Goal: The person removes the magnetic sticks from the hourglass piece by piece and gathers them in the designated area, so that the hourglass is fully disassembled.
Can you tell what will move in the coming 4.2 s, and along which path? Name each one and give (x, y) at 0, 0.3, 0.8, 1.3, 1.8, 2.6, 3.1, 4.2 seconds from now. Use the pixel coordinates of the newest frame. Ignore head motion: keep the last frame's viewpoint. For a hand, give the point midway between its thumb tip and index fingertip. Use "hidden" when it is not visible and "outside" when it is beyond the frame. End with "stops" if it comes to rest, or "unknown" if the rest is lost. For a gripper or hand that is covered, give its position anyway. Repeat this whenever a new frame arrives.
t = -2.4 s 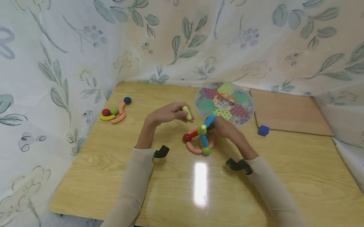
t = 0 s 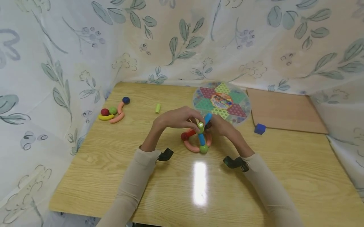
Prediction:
short lime-green magnetic stick: (201, 126) (199, 124) (174, 99) (162, 102) (161, 110) stops
short blue magnetic stick: (208, 118) (208, 118) (208, 118) (208, 118) (208, 118) (208, 118) (208, 118) (179, 102)
left hand: (203, 130) (201, 127) (179, 101) (165, 102) (163, 104) (166, 99) (209, 118) (183, 103)

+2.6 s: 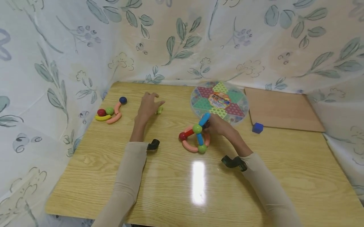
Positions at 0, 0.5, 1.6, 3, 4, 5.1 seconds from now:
short blue magnetic stick: (204, 119) (206, 118) (177, 102) (165, 107) stops
left hand: (164, 99) (207, 118) (180, 103) (167, 106) (202, 137) (198, 136)

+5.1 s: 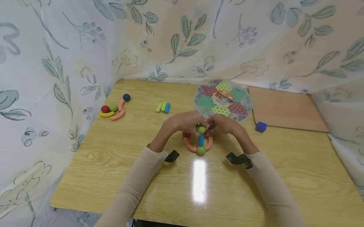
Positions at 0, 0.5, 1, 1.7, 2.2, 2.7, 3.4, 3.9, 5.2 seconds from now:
green magnetic ball: (201, 129) (198, 121) (161, 91) (151, 89) (134, 88) stops
short red magnetic stick: (193, 131) (193, 131) (193, 131) (193, 131) (193, 131) (195, 130) (195, 130) (192, 127) (173, 104)
left hand: (201, 134) (199, 128) (165, 94) (151, 89) (195, 120) (202, 130) (195, 135) (192, 130) (177, 107)

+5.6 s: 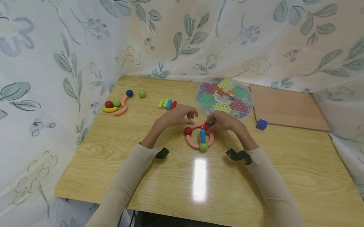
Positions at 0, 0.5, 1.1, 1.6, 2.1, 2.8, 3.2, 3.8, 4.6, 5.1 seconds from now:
short red magnetic stick: (205, 127) (204, 127) (203, 120) (187, 101) (178, 103) (174, 103) (170, 104) stops
short blue magnetic stick: (203, 136) (203, 136) (203, 136) (203, 136) (203, 136) (203, 136) (203, 136) (204, 137) (202, 125) (181, 102)
left hand: (197, 120) (208, 128) (206, 123) (190, 103) (181, 102) (180, 100) (202, 128) (207, 145) (205, 131) (184, 103)

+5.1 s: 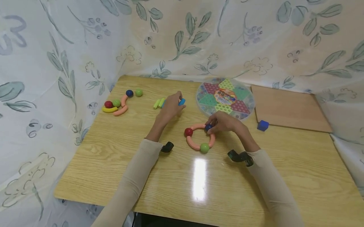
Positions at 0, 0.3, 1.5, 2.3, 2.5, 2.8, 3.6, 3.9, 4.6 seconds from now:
dark red magnetic ball: (188, 132) (188, 132) (191, 133) (187, 129) (183, 125) (167, 112) (116, 90) (119, 97) (119, 97)
left hand: (185, 103) (180, 105) (196, 137) (191, 133) (186, 126) (170, 112) (117, 90) (117, 88) (194, 124)
right hand: (208, 130) (208, 130) (194, 134) (194, 134) (194, 133) (194, 133) (195, 133) (194, 132) (203, 126)

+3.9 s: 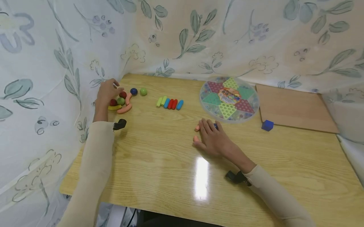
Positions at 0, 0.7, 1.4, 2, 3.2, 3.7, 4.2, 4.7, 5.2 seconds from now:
curved peach magnetic stick: (197, 128) (197, 128) (202, 126) (181, 108) (143, 98) (140, 102) stops
curved peach magnetic stick: (196, 139) (196, 139) (196, 139) (196, 139) (196, 139) (202, 144) (203, 148) (202, 138) (180, 108)
left hand: (121, 87) (198, 123) (204, 129) (182, 109) (144, 98) (201, 145) (203, 147) (204, 138) (186, 106)
right hand: (198, 132) (207, 125) (212, 131) (215, 132) (212, 127) stops

